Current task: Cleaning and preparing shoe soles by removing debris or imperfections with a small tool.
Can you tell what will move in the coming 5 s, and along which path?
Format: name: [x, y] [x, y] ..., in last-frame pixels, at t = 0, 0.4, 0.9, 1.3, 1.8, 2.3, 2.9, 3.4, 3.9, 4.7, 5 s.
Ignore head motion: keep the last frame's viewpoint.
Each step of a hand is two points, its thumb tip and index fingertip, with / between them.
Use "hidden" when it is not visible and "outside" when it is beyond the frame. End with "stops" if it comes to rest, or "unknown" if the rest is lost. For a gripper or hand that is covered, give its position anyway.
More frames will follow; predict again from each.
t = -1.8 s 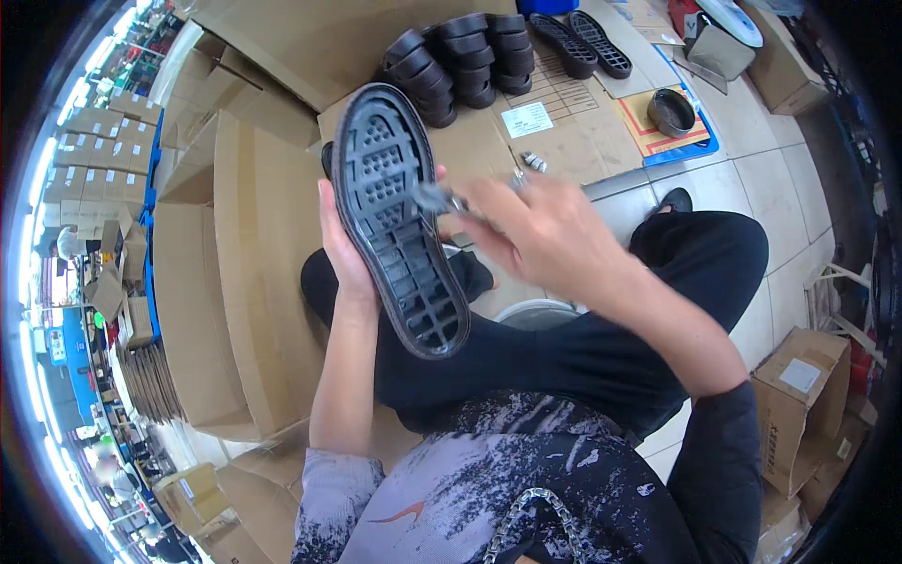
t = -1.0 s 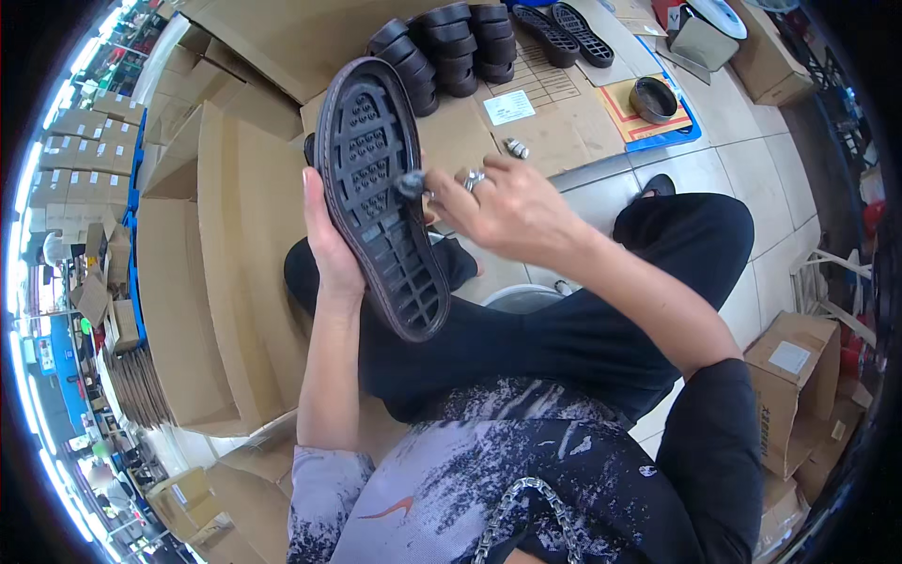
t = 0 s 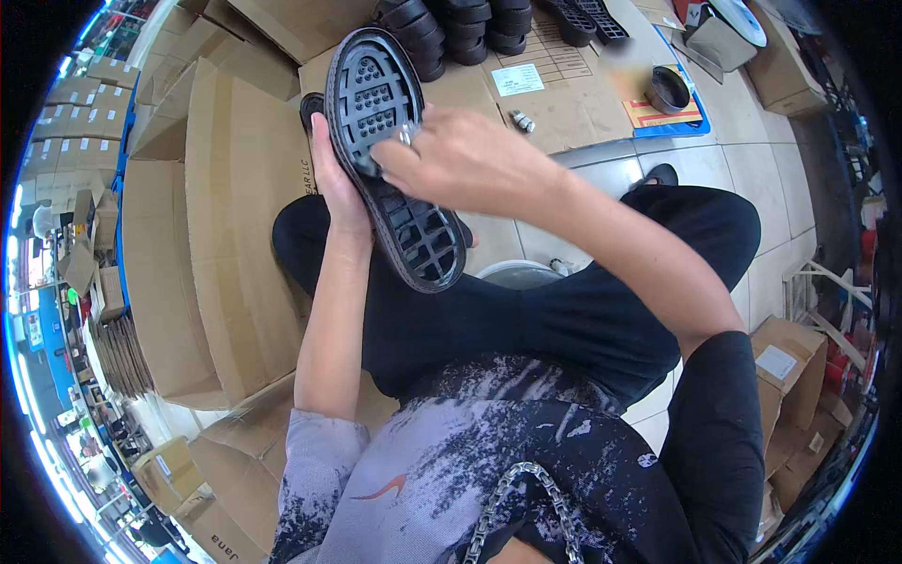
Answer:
small metal clip tool with grey pad: [372, 165] [466, 239] [528, 180] [710, 77] [721, 112] [690, 84] [677, 98] [680, 93] hidden hidden hidden
dark brown shoe sole: [393, 164] [407, 150] [494, 126] [593, 58] [591, 19] [602, 12] stops
left hand: [313, 117]/[388, 91] [338, 102]/[418, 85] [463, 70]/[521, 83] [570, 14]/[589, 31] outside [577, 50]/[583, 40] [252, 210]/[245, 198] [191, 458]/[182, 445] [249, 478]/[252, 476] [330, 457]/[318, 458] [330, 460]/[318, 460]
right hand: [417, 175]/[419, 160] [482, 245]/[473, 222] [548, 177]/[553, 164] [712, 88]/[720, 79] [724, 120]/[732, 113] [689, 90]/[695, 91] [677, 97]/[684, 100] [682, 89]/[691, 98] [717, 74]/[707, 65] outside [637, 2]/[621, 3]

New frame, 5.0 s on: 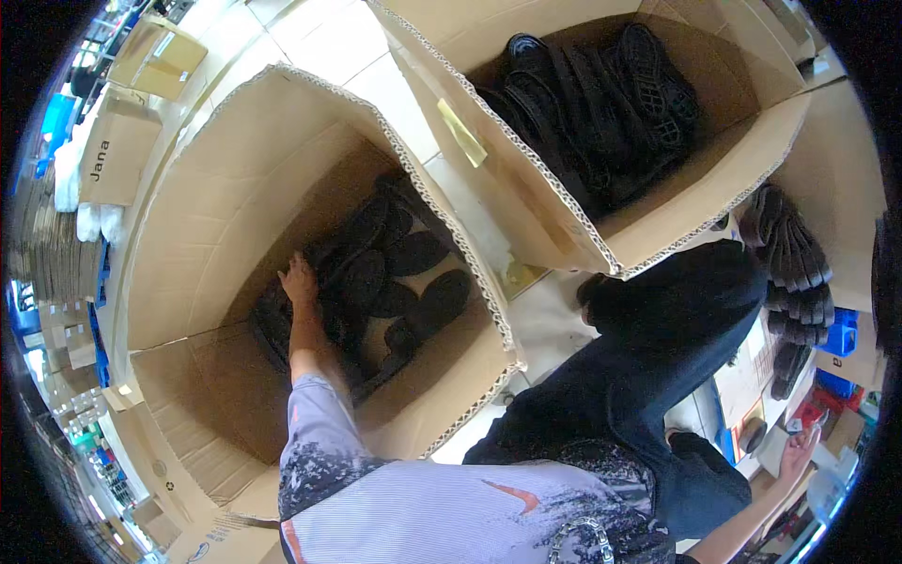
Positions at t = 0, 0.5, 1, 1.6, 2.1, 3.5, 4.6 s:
small metal clip tool with grey pad: hidden hidden [794, 434] [833, 408] [836, 395] [836, 396] [798, 391]
dark brown shoe sole: hidden [220, 213] [799, 408] [792, 414] [786, 414] [789, 417] [788, 392]
left hand: [305, 264]/[295, 249] [192, 190]/[215, 170] [801, 329]/[802, 362] [803, 362]/[781, 388] [801, 364]/[779, 373] [805, 364]/[774, 403] [802, 336]/[784, 355]
right hand: [815, 435]/[814, 424] [815, 416]/[813, 401] [794, 449]/[787, 437] [830, 423]/[819, 411] [831, 410]/[821, 398] [822, 416]/[834, 410] [788, 401]/[795, 397]

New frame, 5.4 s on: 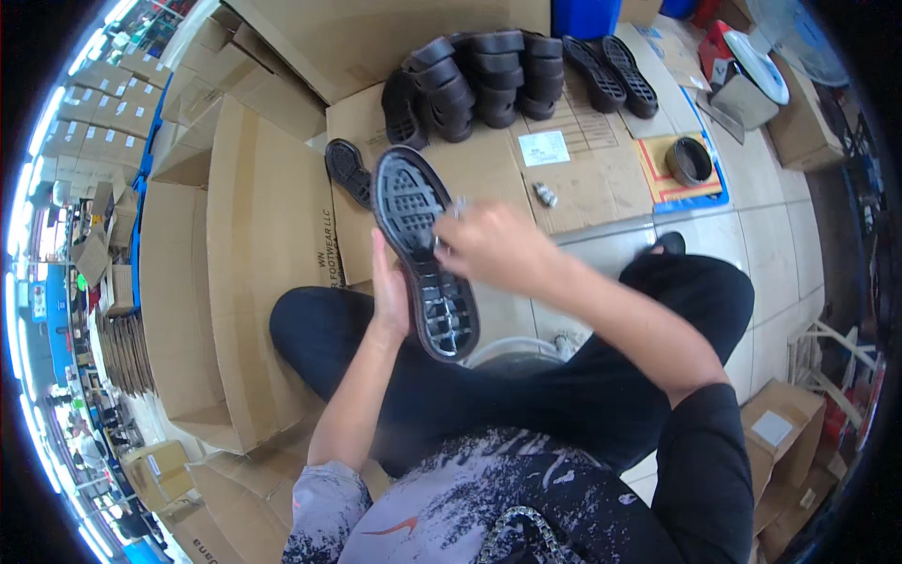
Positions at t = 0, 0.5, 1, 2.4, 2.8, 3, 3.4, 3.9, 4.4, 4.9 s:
small metal clip tool with grey pad: [435, 245] [518, 237] [542, 232] [484, 190] [475, 202] [472, 191] [527, 185] [447, 210] [405, 190] [394, 387]
dark brown shoe sole: [424, 255] [394, 164] [406, 104] [397, 102] stops
dark brown shoe sole: hidden hidden hidden [385, 435] [319, 465] [270, 483] [208, 507] [406, 306] [415, 301] [351, 291]
left hand: [372, 229]/[440, 229] [372, 155]/[399, 157] [382, 95]/[380, 109] [401, 439]/[370, 429] [317, 446]/[303, 436] [239, 503]/[246, 486] [178, 519]/[177, 469] [321, 311]/[422, 278] [341, 310]/[430, 281] [279, 293]/[367, 260]
right hand: [448, 259]/[452, 244] [522, 255]/[523, 235] [546, 248]/[547, 227] [493, 180]/[507, 188] [481, 202]/[490, 209] [482, 192]/[488, 201] [551, 196]/[532, 201] [466, 227]/[446, 244] [413, 205]/[406, 228] [409, 401]/[422, 393]

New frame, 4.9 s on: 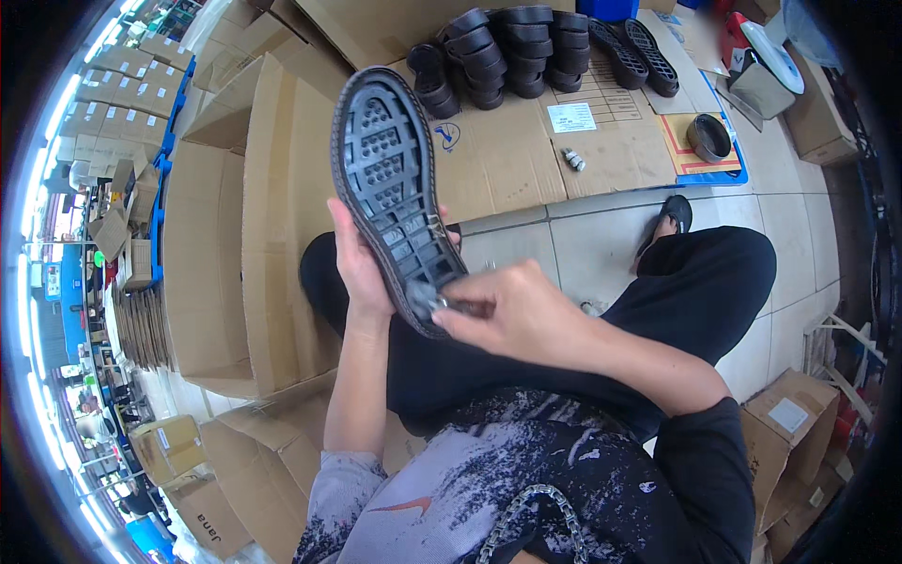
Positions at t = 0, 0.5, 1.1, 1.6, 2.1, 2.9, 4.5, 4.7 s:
small metal clip tool with grey pad: [434, 302] [442, 131] [461, 146] [457, 277] [430, 215] [474, 206] [592, 169] [565, 164]
dark brown shoe sole: [396, 206] [420, 222] [422, 226] [380, 199] [422, 210] [460, 198] [444, 65] [429, 69]
left hand: [324, 205]/[415, 178] [346, 209]/[438, 195] [356, 218]/[440, 209] [315, 204]/[395, 172] [358, 196]/[422, 172] [402, 172]/[462, 164] [416, 53]/[424, 70] [361, 34]/[362, 48]
right hand: [450, 314]/[462, 311] [485, 153]/[486, 124] [501, 166]/[498, 149] [492, 292]/[483, 265] [438, 232]/[439, 217] [488, 215]/[482, 199] [602, 179]/[602, 164] [573, 171]/[576, 158]

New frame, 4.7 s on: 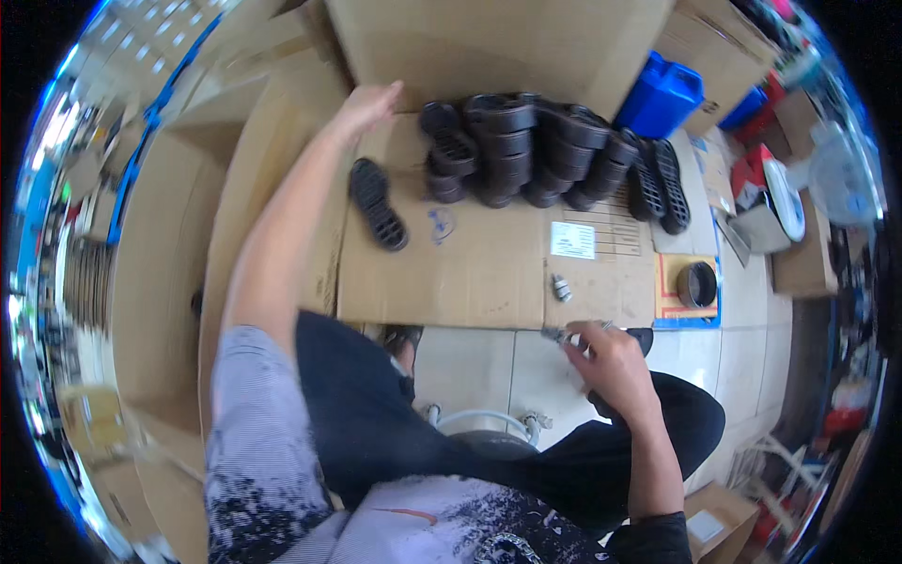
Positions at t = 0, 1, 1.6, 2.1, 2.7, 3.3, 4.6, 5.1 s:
small metal clip tool with grey pad: [562, 337] [606, 257] [553, 270] [495, 373] [485, 320] [381, 442] [453, 389] [417, 458]
dark brown shoe sole: hidden [304, 493] [149, 517] [318, 345] [400, 351] [378, 345] [392, 354] [361, 309]
left hand: [388, 85]/[382, 97] [331, 504]/[310, 517] [158, 538]/[152, 506] [231, 391]/[349, 379] [339, 405]/[439, 387] [308, 382]/[409, 378] [332, 407]/[430, 402] [289, 358]/[392, 331]
right hand: [568, 346]/[575, 334] [603, 261]/[601, 251] [572, 288]/[554, 279] [519, 389]/[489, 384] [499, 349]/[464, 336] [404, 463]/[410, 451] [486, 415]/[490, 387] [444, 470]/[444, 452]

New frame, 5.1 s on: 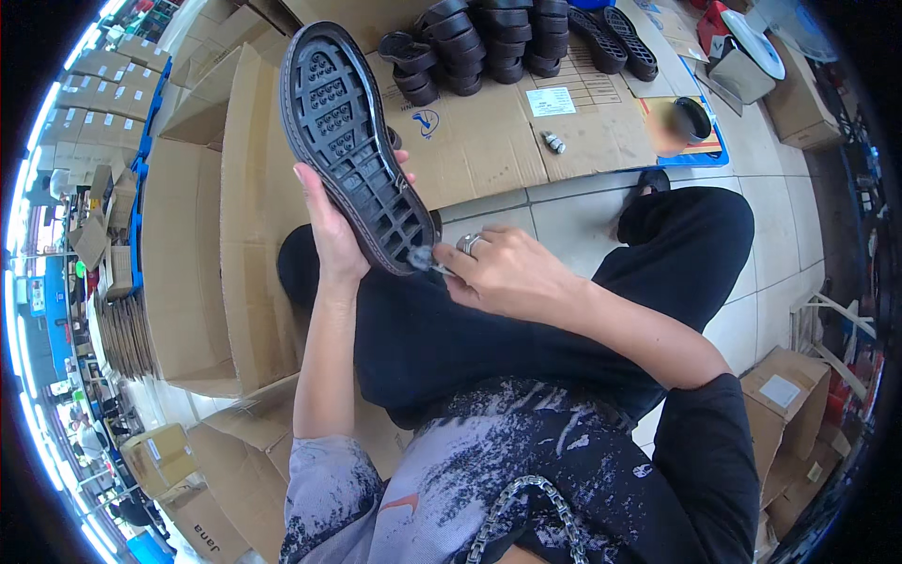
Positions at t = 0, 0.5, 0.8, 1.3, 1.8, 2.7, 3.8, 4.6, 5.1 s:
small metal clip tool with grey pad: [431, 262] [406, 160] [439, 257] [466, 195] [537, 130] [517, 36] [521, 85] [709, 131] [704, 119]
dark brown shoe sole: [355, 152] [400, 178] [377, 166] [423, 162] [397, 45] [405, 59] stops
dark brown shoe sole: hidden hidden hidden hidden hidden hidden [329, 470] [353, 155] [398, 146]
left hand: [291, 171]/[376, 137] [345, 170]/[421, 158] [326, 162]/[400, 143] [387, 144]/[431, 147] [364, 41]/[376, 54] [287, 484]/[289, 486] [342, 478]/[323, 477] [307, 146]/[351, 139] [369, 137]/[408, 132]
right hand: [463, 270]/[457, 249] [423, 176]/[410, 155] [467, 263]/[452, 243] [482, 197]/[470, 177] [552, 146]/[544, 122] [526, 38]/[532, 41] [532, 92]/[531, 90] [700, 125]/[703, 125] [705, 125]/[711, 127]

